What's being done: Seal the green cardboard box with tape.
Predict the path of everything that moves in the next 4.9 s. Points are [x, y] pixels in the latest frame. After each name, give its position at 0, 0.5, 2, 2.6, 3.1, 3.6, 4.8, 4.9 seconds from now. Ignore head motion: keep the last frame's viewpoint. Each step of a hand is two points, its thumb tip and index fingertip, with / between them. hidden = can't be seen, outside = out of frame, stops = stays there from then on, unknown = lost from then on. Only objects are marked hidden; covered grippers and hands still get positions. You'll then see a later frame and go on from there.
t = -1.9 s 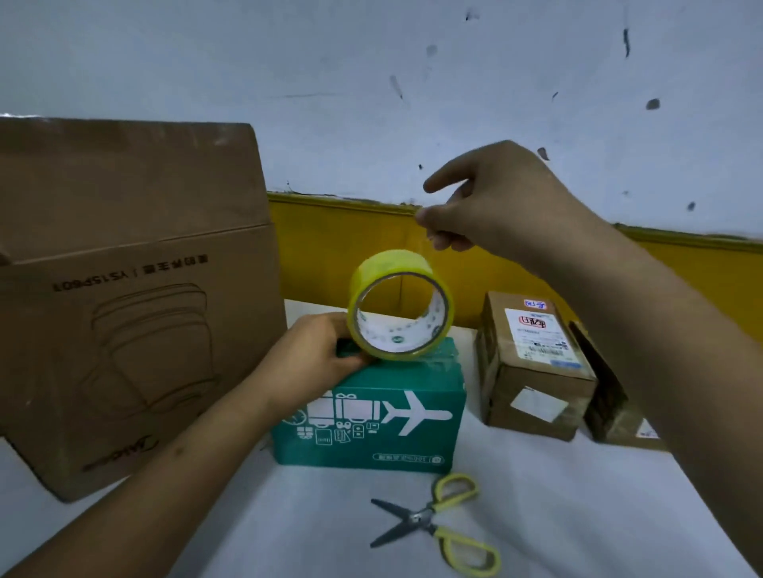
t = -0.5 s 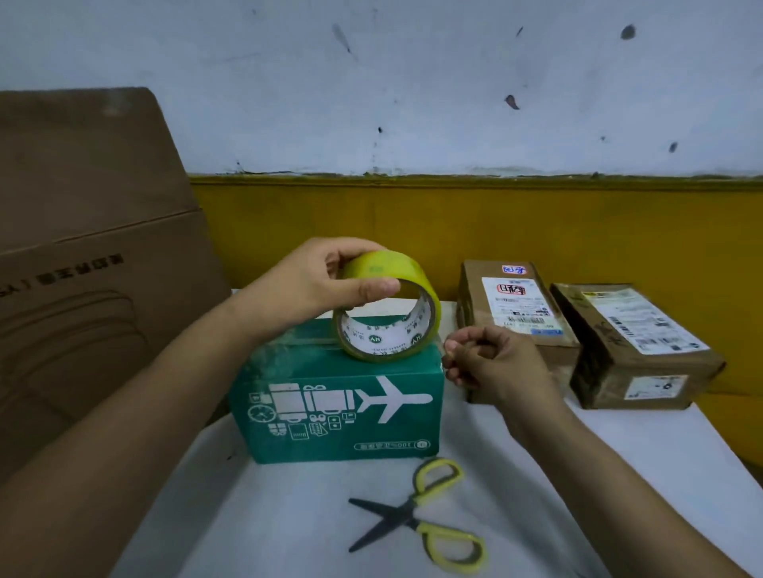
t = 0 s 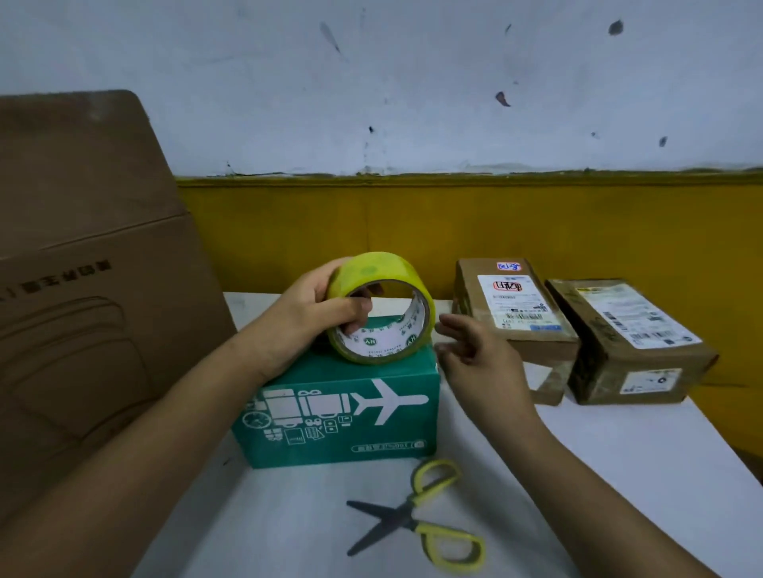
green cardboard box: [337, 403] [337, 403] [367, 396] [373, 364] [376, 315] [381, 319] stops
yellowish packing tape roll: [380, 307] [368, 304] [191, 431] [252, 466] [334, 430] [338, 426] [338, 432] [333, 438]
yellow-handled scissors: [411, 517] [411, 517] [411, 517] [411, 517] [411, 517] [412, 518] [376, 391] [380, 400]
left hand: [373, 307]/[382, 282] [376, 294]/[365, 285] [234, 403]/[236, 387] [267, 407]/[289, 426] [336, 370]/[333, 373] [346, 377]/[348, 375] [343, 380]/[352, 375] [344, 379]/[354, 381]
right hand: [442, 339]/[441, 307] [399, 311]/[381, 321] [318, 320]/[335, 326] [257, 373]/[278, 317] [319, 341]/[310, 303] [434, 545]/[418, 482] [391, 390]/[394, 403] [393, 401]/[394, 412]

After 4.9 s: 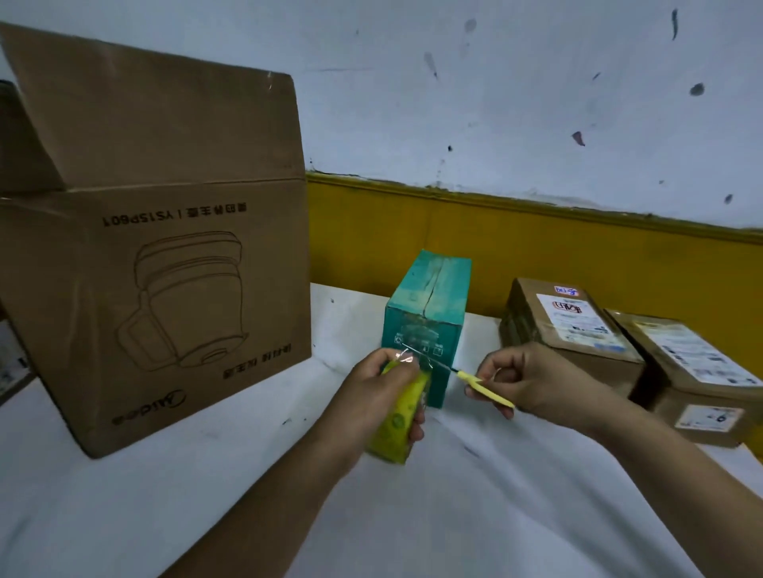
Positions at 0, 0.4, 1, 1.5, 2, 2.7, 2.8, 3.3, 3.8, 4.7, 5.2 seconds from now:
green cardboard box: [428, 316] [428, 316] [428, 316] [428, 316] [428, 316] [428, 316] [428, 316] [428, 316] [428, 316] [421, 333] [417, 332]
yellowish packing tape roll: [398, 411] [342, 405] outside outside outside outside outside outside outside hidden hidden
yellow-handled scissors: [460, 375] [487, 462] [481, 465] stops
left hand: [417, 357]/[423, 362] [367, 342]/[374, 351] outside outside outside outside outside outside outside [419, 296]/[418, 286] [414, 301]/[419, 293]
right hand: [464, 383]/[463, 395] [496, 471]/[502, 467] outside outside outside outside outside outside outside/[69, 523] [411, 334]/[411, 294] [417, 326]/[416, 298]

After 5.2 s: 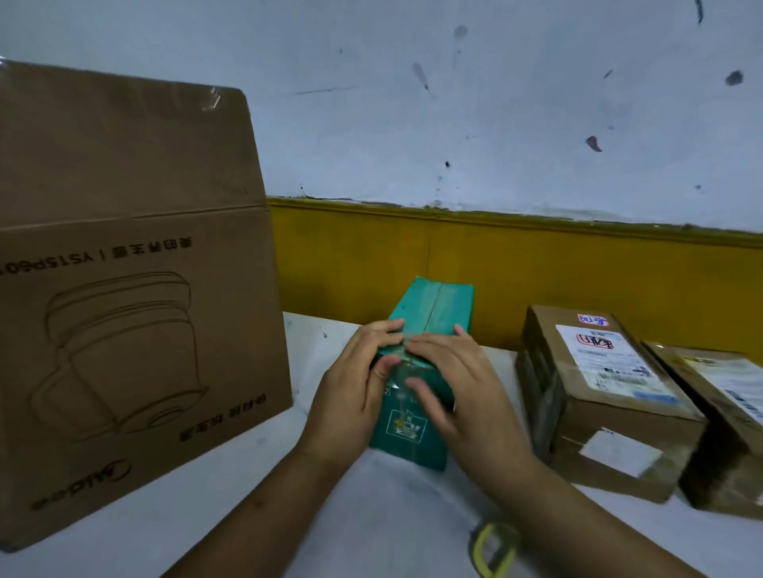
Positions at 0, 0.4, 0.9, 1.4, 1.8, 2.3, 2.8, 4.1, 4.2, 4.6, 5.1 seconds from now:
green cardboard box: [420, 369] [420, 370] [422, 362] [435, 273] [435, 257] [412, 303] [395, 397] [380, 397] stops
yellowish packing tape roll: hidden hidden hidden hidden hidden hidden hidden outside outside [287, 401] [207, 420]
left hand: [398, 346]/[408, 332] [405, 363]/[407, 337] [370, 322]/[392, 311] [394, 325]/[394, 271] [402, 318]/[396, 254] [421, 355]/[394, 241] [417, 429]/[397, 341] outside outside [364, 309]/[324, 341] [306, 351]/[272, 377]
right hand: [404, 376]/[403, 340] [399, 393]/[407, 347] [413, 376]/[469, 301] [454, 330]/[472, 269] [472, 320]/[475, 256] [471, 300]/[455, 270] [432, 348]/[415, 360] outside outside [442, 286]/[445, 314] [483, 334]/[482, 356]

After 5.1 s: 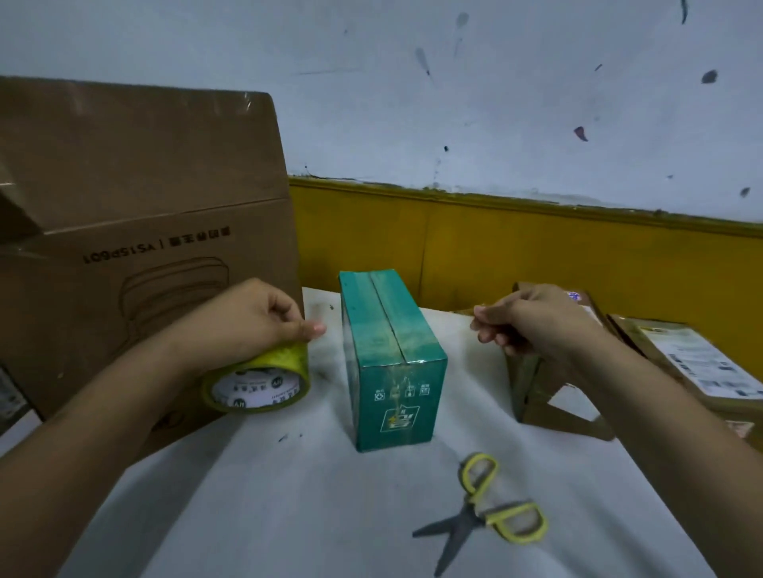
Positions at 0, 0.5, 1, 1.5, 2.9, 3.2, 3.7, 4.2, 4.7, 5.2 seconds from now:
green cardboard box: [391, 360] [391, 360] [371, 347] [421, 340] [400, 344] [381, 341] [400, 342] [406, 321] [415, 318] [384, 341]
yellowish packing tape roll: [256, 378] [309, 421] [318, 429] [318, 434] [328, 383] [346, 395] [351, 412] [347, 411] [319, 402] [325, 406]
left hand: [332, 324]/[303, 344] [358, 353]/[337, 376] [356, 359]/[329, 373] [360, 383]/[320, 407] [385, 333]/[357, 362] [386, 351]/[376, 370] [378, 379]/[358, 411] [376, 383]/[353, 413] [355, 371]/[325, 397] [364, 346]/[330, 377]
right hand: [475, 310]/[474, 327] [436, 364]/[452, 351] [351, 364]/[394, 312] [462, 318]/[465, 328] [443, 382]/[424, 438] [373, 349]/[413, 292] [420, 321]/[445, 299] [478, 302]/[460, 320] [486, 330]/[446, 337] [444, 373]/[413, 431]

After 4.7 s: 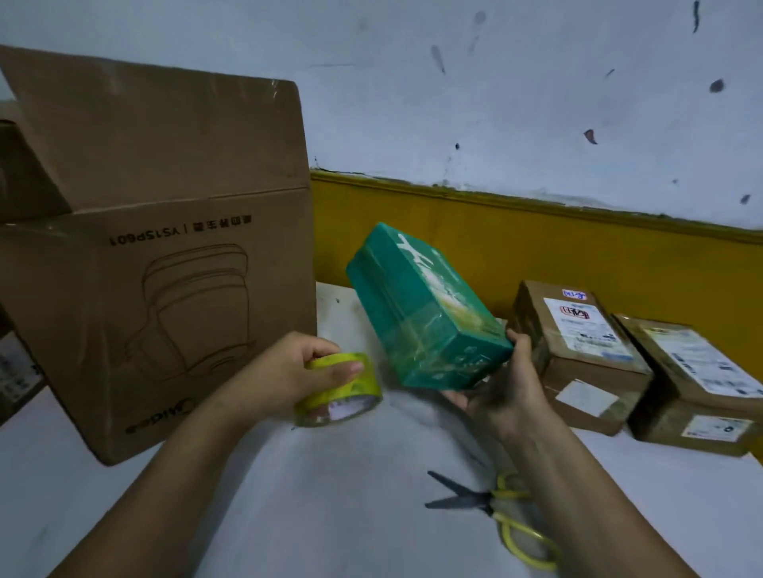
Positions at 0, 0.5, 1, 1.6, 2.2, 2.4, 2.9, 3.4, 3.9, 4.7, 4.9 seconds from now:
green cardboard box: [427, 312] [394, 335] [398, 334] [414, 325] [404, 336] [410, 343] [410, 343] [410, 343] [410, 343] [388, 342] [396, 349]
yellowish packing tape roll: [337, 391] [343, 394] [381, 386] [370, 402] [350, 434] [350, 441] [347, 451] [345, 449] [319, 451] [321, 425] [312, 412]
yellow-handled scissors: [490, 504] [490, 504] [490, 504] [490, 504] [490, 504] [490, 504] [524, 522] [456, 467] [419, 437] [438, 467] [438, 467]
left hand: [375, 361]/[342, 387] [384, 337]/[348, 367] [409, 350]/[406, 373] [400, 374]/[382, 404] [394, 391]/[373, 421] [396, 388]/[375, 378] [391, 418]/[392, 408] [385, 413]/[387, 409] [365, 413]/[357, 422] [351, 381]/[362, 380] [335, 378]/[350, 367]
right hand: [499, 325]/[458, 331] [454, 367]/[423, 423] [413, 336]/[435, 299] [467, 295]/[467, 293] [420, 354]/[451, 297] [463, 387]/[482, 329] [524, 542]/[541, 519] [471, 444]/[457, 518] [409, 435]/[420, 482] [390, 382]/[447, 306] [357, 371]/[414, 295]

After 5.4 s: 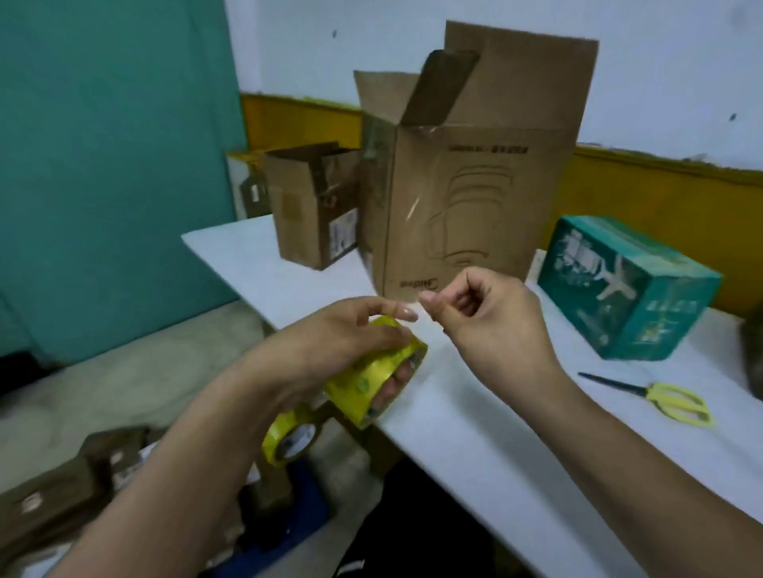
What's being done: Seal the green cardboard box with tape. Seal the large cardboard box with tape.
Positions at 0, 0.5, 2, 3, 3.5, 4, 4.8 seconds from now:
green cardboard box: [626, 286] [626, 286] [641, 271] [722, 205] [691, 214] [732, 232] [751, 244]
yellowish packing tape roll: [377, 373] [344, 482] hidden hidden hidden hidden hidden
left hand: [410, 330]/[419, 320] [357, 420]/[366, 429] [614, 250]/[583, 213] [701, 250]/[673, 210] [597, 240]/[622, 241] [600, 251]/[617, 261] [512, 12]/outside
right hand: [419, 293]/[439, 313] [417, 355]/[435, 373] [606, 309]/[717, 247] [755, 261]/[712, 252] [667, 255]/[745, 239] [681, 273]/outside [548, 113]/[603, 80]

